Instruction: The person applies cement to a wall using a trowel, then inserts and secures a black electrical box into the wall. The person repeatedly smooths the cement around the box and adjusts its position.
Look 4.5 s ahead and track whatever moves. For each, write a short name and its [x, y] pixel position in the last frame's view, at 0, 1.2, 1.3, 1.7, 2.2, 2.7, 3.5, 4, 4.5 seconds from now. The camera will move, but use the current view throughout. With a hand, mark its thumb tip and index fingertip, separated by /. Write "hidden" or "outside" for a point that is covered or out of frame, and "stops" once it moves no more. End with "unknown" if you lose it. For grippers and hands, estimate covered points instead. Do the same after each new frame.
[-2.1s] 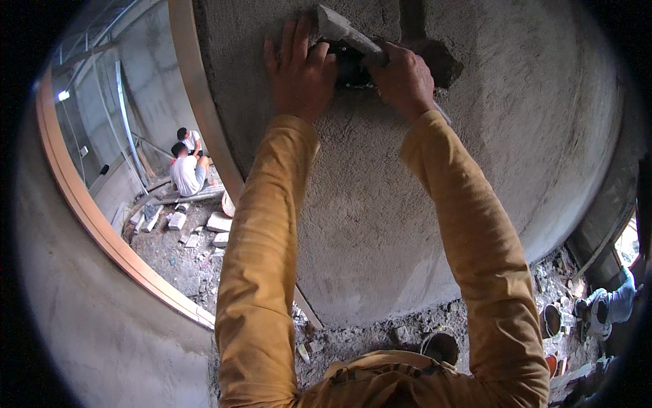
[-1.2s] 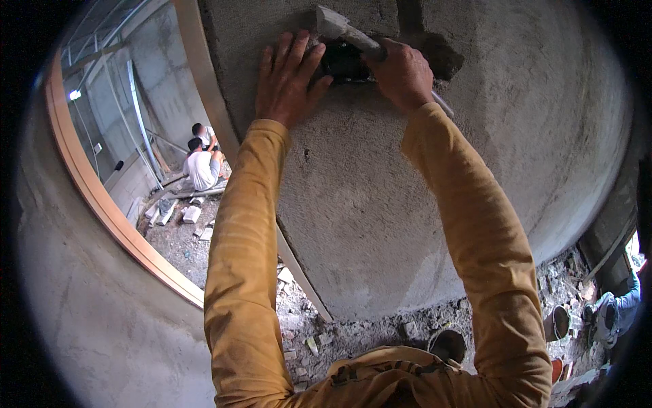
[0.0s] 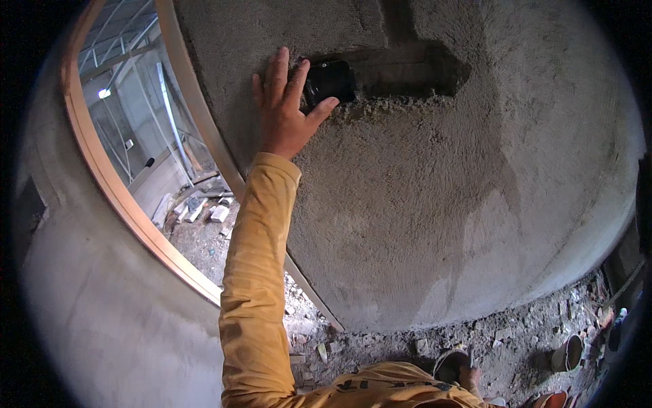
left hand: [336, 102]/[310, 62] [326, 101]/[299, 61] [327, 99]/[296, 61] [314, 122]/[284, 88] [316, 187]/[302, 167] [336, 378]/[332, 376] [445, 379]/[440, 378] [438, 377]/[432, 376] [508, 386]/[503, 383]
right hand: [464, 366]/[467, 370] [468, 382]/[473, 383] [469, 381]/[474, 383] [472, 381]/[478, 383] [462, 381]/[471, 383] outside unknown

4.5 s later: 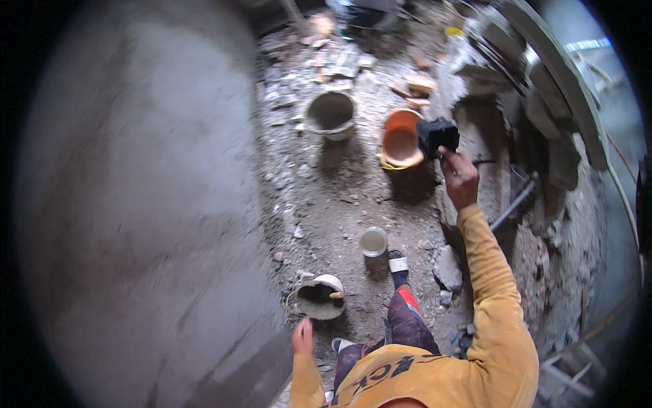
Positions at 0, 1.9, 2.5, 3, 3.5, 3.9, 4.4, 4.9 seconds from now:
black electrical box: [438, 138] outside stops
left hand: [308, 324]/[307, 320] outside outside outside outside outside outside outside

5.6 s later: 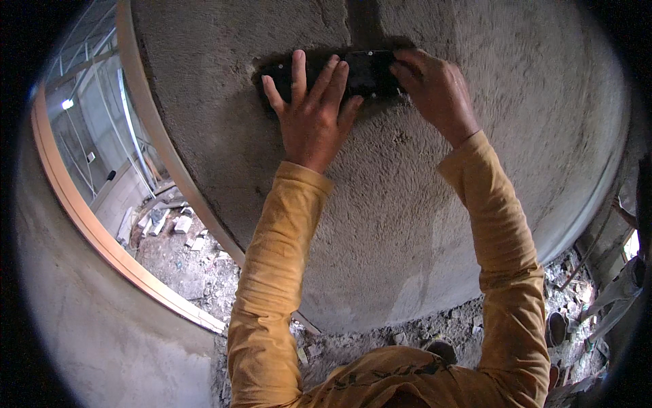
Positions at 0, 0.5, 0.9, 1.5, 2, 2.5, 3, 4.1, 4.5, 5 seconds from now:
left hand: [360, 100]/[345, 67] [363, 100]/[345, 69] [366, 101]/[346, 68] [365, 99]/[347, 70] [364, 101]/[339, 66] [325, 128]/[294, 98] [342, 323]/[333, 318] [324, 386]/[322, 387] [342, 397]/[339, 399] outside
right hand: [397, 67]/[398, 56] [369, 50]/[359, 44] [381, 46]/[377, 36] [399, 69]/[407, 74] [397, 70]/[404, 75] [437, 88]/[435, 91] [397, 258]/[396, 252] outside outside [409, 364]/[410, 356]

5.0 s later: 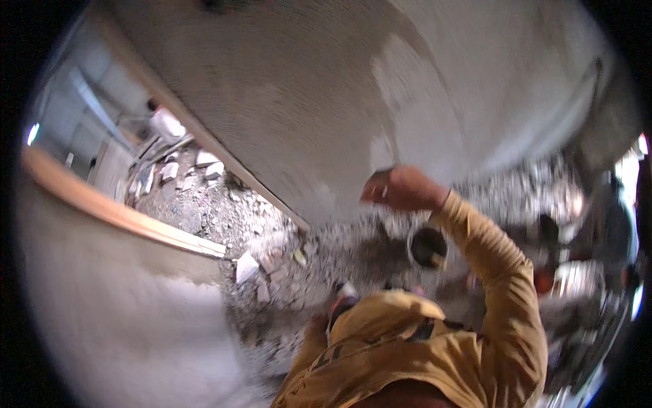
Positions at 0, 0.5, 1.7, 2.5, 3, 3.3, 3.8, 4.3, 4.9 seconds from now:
black electrical box: outside outside outside outside outside outside [199, 148] [239, 200] [252, 206]
wooden-handled trowel: [433, 258] [433, 258] [422, 256] [460, 239] [450, 204] [450, 185] outside outside outside
left hand: [332, 304]/[331, 307] [322, 308]/[319, 309] [351, 327]/[344, 320] [279, 135]/[274, 138] outside outside [189, 159]/[184, 160] [232, 205]/[228, 206] [245, 212]/[241, 212]
right hand: [373, 200]/[374, 194] [448, 283]/[448, 289] [426, 268]/[429, 267] [471, 253]/[475, 249] [468, 234]/[474, 225] [483, 209]/[485, 198] outside outside outside

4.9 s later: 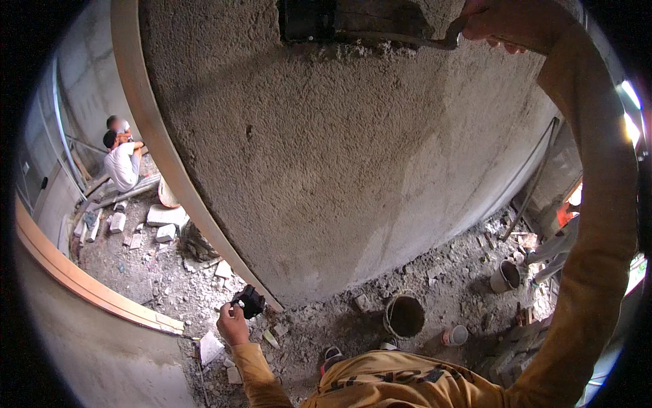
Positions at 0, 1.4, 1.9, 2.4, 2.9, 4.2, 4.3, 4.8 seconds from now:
black electrical box: [308, 19] [308, 19] [308, 19] [308, 19] [308, 19] [295, 16] [293, 14] [167, 147]
black electrical box: [249, 302] [250, 301] [256, 310] [353, 339] [355, 334] hidden hidden [133, 224]
wooden-handled trowel: [413, 41] [429, 48] [466, 167] [424, 295] [425, 298] [416, 314] [417, 314] [426, 314]
left hand: [236, 306]/[228, 304] [236, 306]/[230, 304] [242, 303]/[240, 303] [352, 327]/[347, 325] [345, 310]/[344, 314] [260, 3]/[259, 1] [258, 2]/[257, 0] [127, 174]/[112, 161]
right hand: [478, 32]/[484, 32] [483, 49]/[496, 53] [512, 189]/[509, 178] [440, 309]/[442, 310] [437, 307]/[438, 308] [429, 325]/[429, 322] [428, 321]/[429, 319] [437, 326]/[439, 323]

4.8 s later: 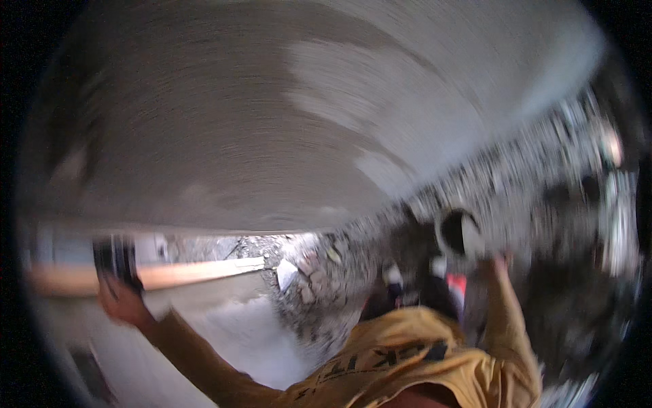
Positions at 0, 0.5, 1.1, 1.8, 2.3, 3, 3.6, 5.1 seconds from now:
black electrical box: [114, 255] [282, 263] [291, 283] [289, 287] [295, 288] [294, 277] [292, 268] [273, 289]
black electrical box: [130, 285] [278, 285] [289, 303] [288, 307] [298, 309] [295, 297] [294, 289] [279, 307]
wooden-handled trowel: [474, 243] [466, 243] [450, 243] [446, 234] [57, 100] [72, 164] [58, 168] [119, 175]
left hand: [115, 270]/[108, 267] [273, 267]/[264, 268] [280, 290]/[274, 292] [277, 298]/[276, 296] [285, 299]/[283, 297] [282, 290]/[283, 290] [281, 282]/[282, 279] [265, 299]/[264, 298]
right hand: [483, 261]/[488, 257] [471, 254]/[473, 253] [454, 257]/[459, 253] [485, 269]/[491, 252] unknown

